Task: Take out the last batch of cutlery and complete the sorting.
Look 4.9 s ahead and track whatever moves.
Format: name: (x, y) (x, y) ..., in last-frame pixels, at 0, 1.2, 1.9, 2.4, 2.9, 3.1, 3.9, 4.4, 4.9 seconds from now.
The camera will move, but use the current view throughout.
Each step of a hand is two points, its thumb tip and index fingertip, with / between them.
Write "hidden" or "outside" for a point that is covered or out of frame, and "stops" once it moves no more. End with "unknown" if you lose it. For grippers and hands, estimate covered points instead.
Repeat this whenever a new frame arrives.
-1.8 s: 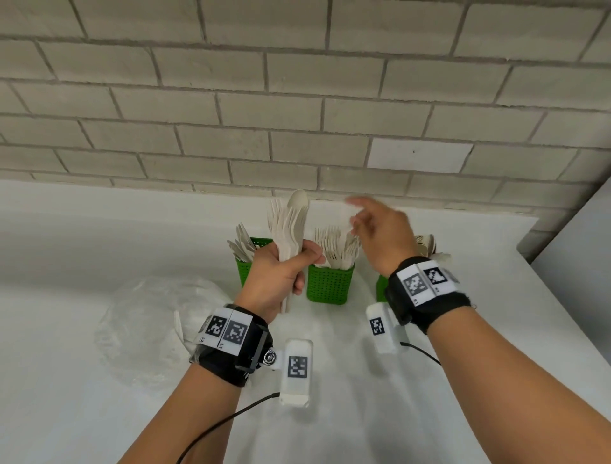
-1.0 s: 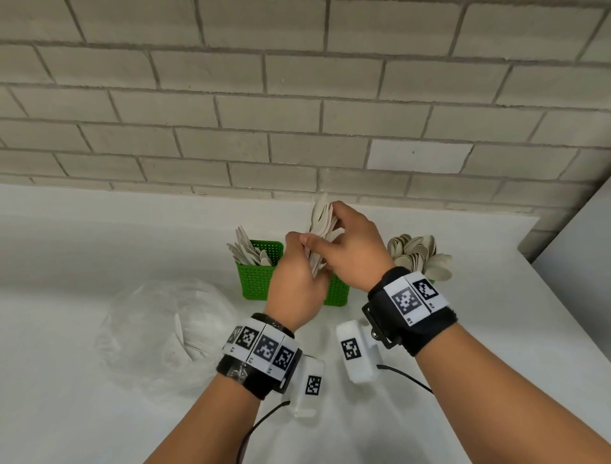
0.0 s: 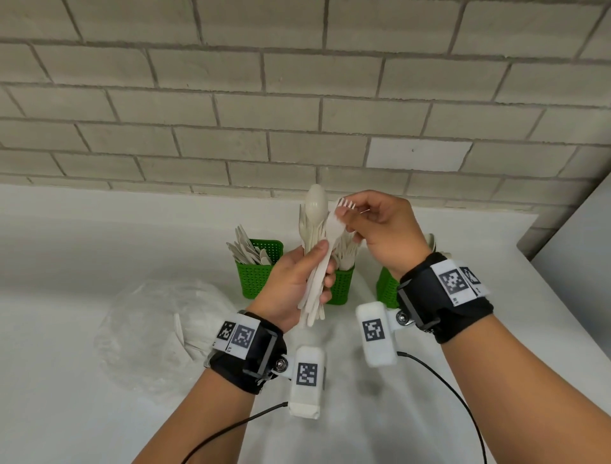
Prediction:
bunch of white plastic cutlery: (313, 252) (292, 251) (276, 252) (277, 247) (329, 221) (329, 222) (305, 248) (292, 248) (285, 246)
white plastic fork: (327, 243) (321, 244) (354, 198) (353, 198) (357, 214) (352, 226) hidden hidden hidden
white plastic fork: hidden hidden hidden hidden hidden hidden (309, 267) (366, 244) (381, 222)
left hand: (327, 242)/(328, 256) (312, 245)/(322, 254) (293, 243)/(299, 251) (296, 243)/(297, 251) (336, 239)/(332, 239) (328, 240)/(322, 242) (307, 228)/(323, 258) (310, 247)/(310, 262) (299, 252)/(298, 258)
right hand: (339, 208)/(340, 207) (340, 214)/(343, 222) (370, 176)/(362, 160) (376, 176)/(372, 153) (369, 195)/(363, 169) (361, 211)/(351, 185) (329, 226)/(322, 226) (376, 207)/(371, 210) (357, 188)/(364, 196)

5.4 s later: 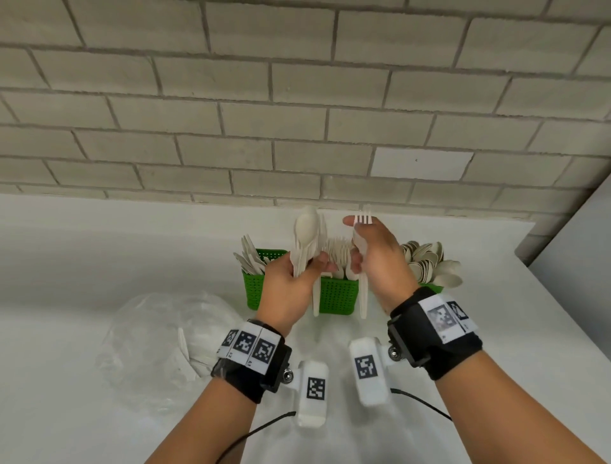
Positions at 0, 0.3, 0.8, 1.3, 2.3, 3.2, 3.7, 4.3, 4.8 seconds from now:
bunch of white plastic cutlery: (305, 249) (309, 251) (292, 241) (331, 221) (338, 235) (338, 248) (309, 247) (319, 275) (304, 275)
white plastic fork: (363, 263) (339, 277) (346, 246) (349, 245) hidden hidden hidden hidden hidden
small stack of white plastic forks: hidden hidden hidden hidden hidden hidden (337, 251) (331, 282) (324, 297)
left hand: (322, 255)/(330, 263) (326, 261)/(333, 269) (312, 248)/(315, 242) (349, 238)/(346, 231) (346, 258)/(339, 247) (344, 262)/(345, 245) (347, 259)/(326, 265) (328, 281)/(339, 293) (322, 273)/(334, 276)
right hand: (357, 226)/(341, 224) (334, 238)/(336, 220) (351, 218)/(363, 203) (348, 229)/(351, 209) (327, 234)/(350, 205) (337, 235)/(352, 224) (348, 236)/(342, 225) (337, 263)/(340, 261) (340, 258)/(340, 247)

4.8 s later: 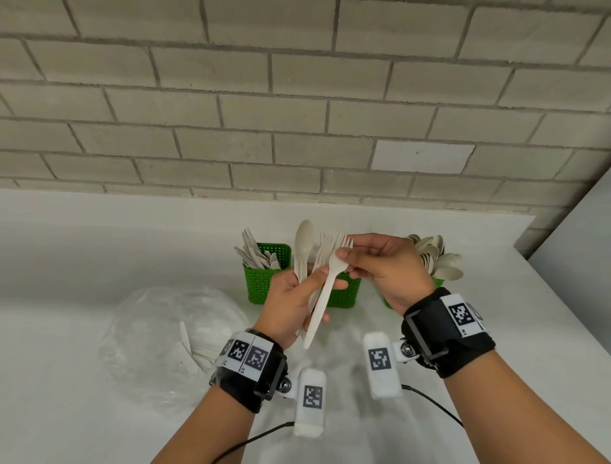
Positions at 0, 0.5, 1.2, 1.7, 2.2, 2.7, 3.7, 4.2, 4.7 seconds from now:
bunch of white plastic cutlery: (305, 268) (305, 275) (287, 248) (296, 207) (313, 194) (315, 205) (316, 200) (320, 219) (334, 217)
small stack of white plastic forks: (326, 290) (331, 278) (332, 247) (349, 204) (333, 197) (329, 216) (336, 239) hidden hidden
left hand: (323, 266)/(336, 269) (324, 268)/(335, 273) (302, 239)/(319, 251) (317, 214)/(317, 202) (335, 212)/(330, 212) (339, 219)/(330, 218) (329, 218)/(330, 223) (325, 228)/(321, 238) (355, 231)/(358, 237)
right hand: (342, 251)/(341, 241) (350, 247)/(347, 238) (349, 226)/(346, 224) (358, 190)/(362, 184) (328, 185)/(326, 155) (338, 191)/(327, 177) (347, 228)/(332, 202) (347, 241)/(335, 225) (330, 205)/(338, 200)

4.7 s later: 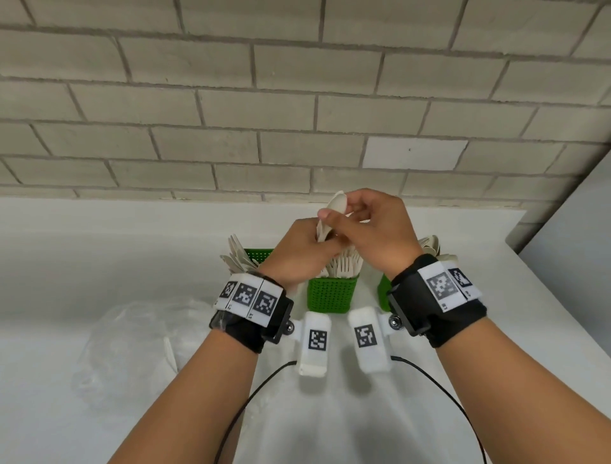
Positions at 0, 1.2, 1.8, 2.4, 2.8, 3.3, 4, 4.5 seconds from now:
bunch of white plastic knives and forks: (171, 356) (171, 356) (171, 356) (181, 364) (187, 369) (194, 374) (199, 354) (200, 364)
clear plastic bag: (143, 354) (143, 354) (143, 354) (143, 354) (143, 354) (186, 351) (187, 345) (197, 341)
white plastic spoon: (330, 214) (440, 223) hidden hidden hidden hidden hidden hidden
white plastic knife: hidden (299, 275) (317, 255) (261, 249) (235, 255) stops
left hand: (349, 236)/(353, 243) (299, 255)/(310, 262) (306, 241)/(304, 221) (250, 231)/(254, 218) (158, 307)/(134, 286) (145, 375)/(147, 337) (160, 345)/(159, 325) (159, 324)/(155, 302)
right hand: (322, 209)/(331, 204) (461, 181)/(450, 167) (414, 245)/(408, 229) (345, 247)/(338, 236) (213, 327)/(194, 334) (199, 406)/(211, 362) (187, 391)/(187, 380) (195, 389)/(204, 379)

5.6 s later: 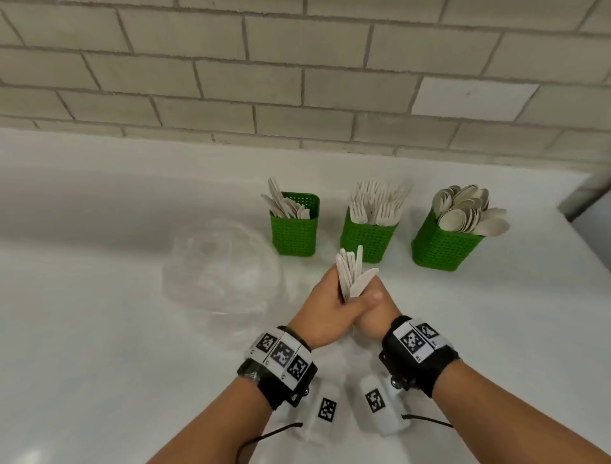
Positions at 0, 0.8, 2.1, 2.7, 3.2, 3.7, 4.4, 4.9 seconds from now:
bunch of white plastic knives and forks: (351, 276) (353, 248) (359, 264) (358, 268) (348, 271) (333, 252) (334, 254) (334, 247)
white plastic fork: hidden hidden hidden (370, 267) (386, 255) (417, 188) (421, 192) hidden
left hand: (382, 295)/(370, 268) (355, 212)/(362, 215) (366, 263)/(377, 262) (362, 268)/(371, 260) (361, 270)/(371, 264) (343, 247)/(353, 243) (345, 253)/(356, 249) (347, 243)/(358, 240)
right hand: (336, 291)/(331, 279) (368, 268)/(355, 269) (354, 262)/(360, 257) (381, 245)/(377, 258) (357, 251)/(359, 254) (411, 183)/(403, 175) (414, 193)/(413, 182) (374, 212)/(385, 181)

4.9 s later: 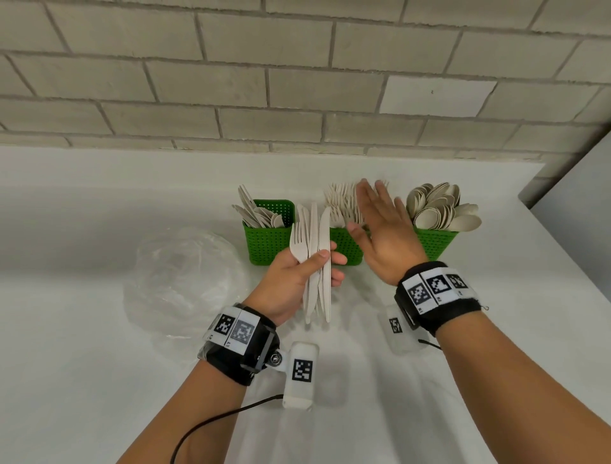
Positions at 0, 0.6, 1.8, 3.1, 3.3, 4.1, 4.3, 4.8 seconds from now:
bunch of white plastic knives and forks: (313, 258) (308, 260) (297, 259) (298, 254) (267, 236) (265, 252) (273, 251) (289, 250)
white plastic knife: hidden hidden hidden hidden hidden (275, 251) (291, 247) (308, 247)
left hand: (325, 252)/(336, 247) (322, 250)/(335, 251) (322, 255)/(323, 266) (320, 263)/(319, 263) (297, 232)/(300, 236) (272, 221)/(292, 238) (282, 223)/(311, 229) (302, 224)/(327, 234)
right hand: (350, 217)/(359, 184) (368, 187)/(365, 200) (326, 211)/(330, 226) (299, 287)/(294, 281) (287, 241)/(304, 247) (272, 206)/(276, 214) (305, 195)/(300, 194) (321, 197)/(321, 215)

